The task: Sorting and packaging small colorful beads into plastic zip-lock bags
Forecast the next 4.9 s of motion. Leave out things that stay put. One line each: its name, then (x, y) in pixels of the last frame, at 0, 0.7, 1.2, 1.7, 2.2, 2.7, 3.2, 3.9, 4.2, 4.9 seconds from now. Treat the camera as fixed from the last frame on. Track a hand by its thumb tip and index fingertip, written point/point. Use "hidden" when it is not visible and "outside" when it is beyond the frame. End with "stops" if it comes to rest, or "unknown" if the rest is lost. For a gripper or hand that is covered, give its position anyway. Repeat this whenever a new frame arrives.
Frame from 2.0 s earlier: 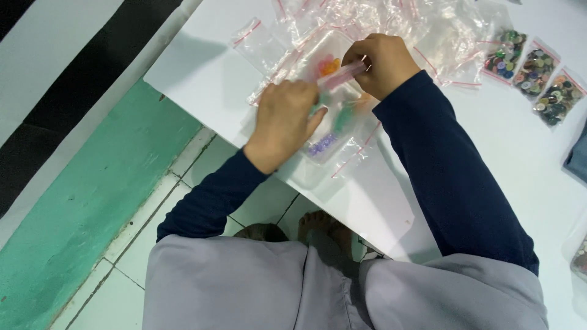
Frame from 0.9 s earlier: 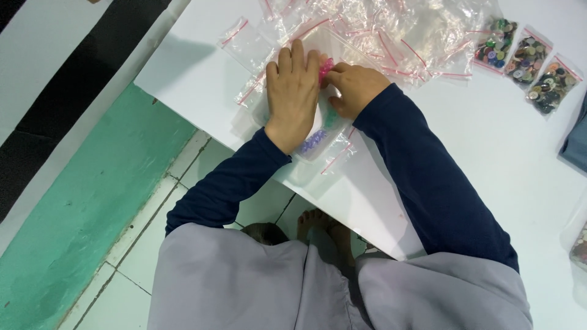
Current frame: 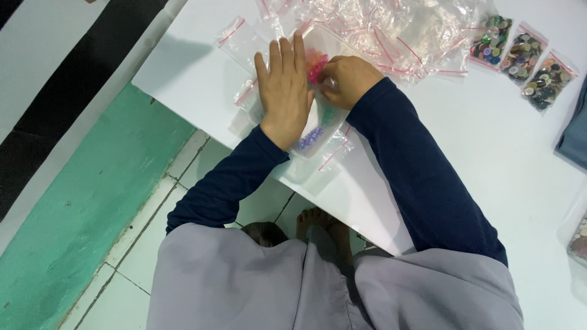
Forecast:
left hand: (314, 92)/(297, 32) (302, 86)/(297, 34) (313, 92)/(297, 34) (340, 90)/(323, 32) (438, 172)/(439, 140) (524, 206)/(547, 182) outside outside outside outside
right hand: (325, 89)/(320, 81) (320, 97)/(320, 78) (321, 82)/(323, 79) (373, 95)/(371, 93) (441, 166)/(440, 158) (546, 212)/(552, 203) outside outside outside outside

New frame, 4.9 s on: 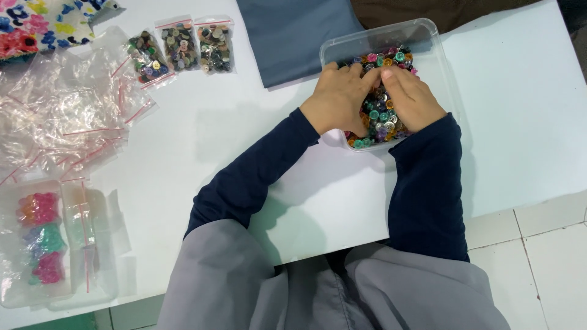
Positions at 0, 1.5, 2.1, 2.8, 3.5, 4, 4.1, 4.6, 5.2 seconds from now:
teal bead: hidden hidden hidden hidden hidden (384, 93) (387, 90) (376, 90) (357, 90)
left hand: (363, 136)/(378, 75) (373, 115)/(367, 95) (365, 105)/(364, 95) (373, 81)/(362, 92) (375, 86)/(364, 88) (367, 88)/(373, 88) (374, 85)/(381, 83) (350, 73)/(353, 80) (273, 113)/(281, 106)
right hand: (387, 69)/(374, 79) (405, 61)/(390, 75) (390, 86)/(377, 86) (400, 85)/(385, 80) (388, 105)/(382, 93) (393, 93)/(382, 91) (396, 90)/(386, 84) (383, 91)/(386, 91) (357, 92)/(360, 84)

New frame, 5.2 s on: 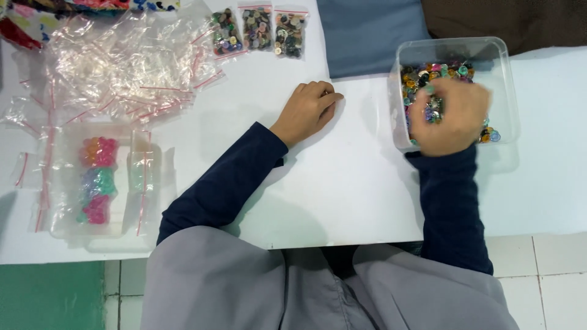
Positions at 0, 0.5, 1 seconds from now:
teal bead: (428, 89) (348, 112) (350, 105)
left hand: (332, 103)/(340, 98) (334, 112)/(330, 106) (333, 111)/(333, 107)
right hand: (428, 90)/(433, 83) (344, 114)/(344, 108) (346, 105)/(350, 101)

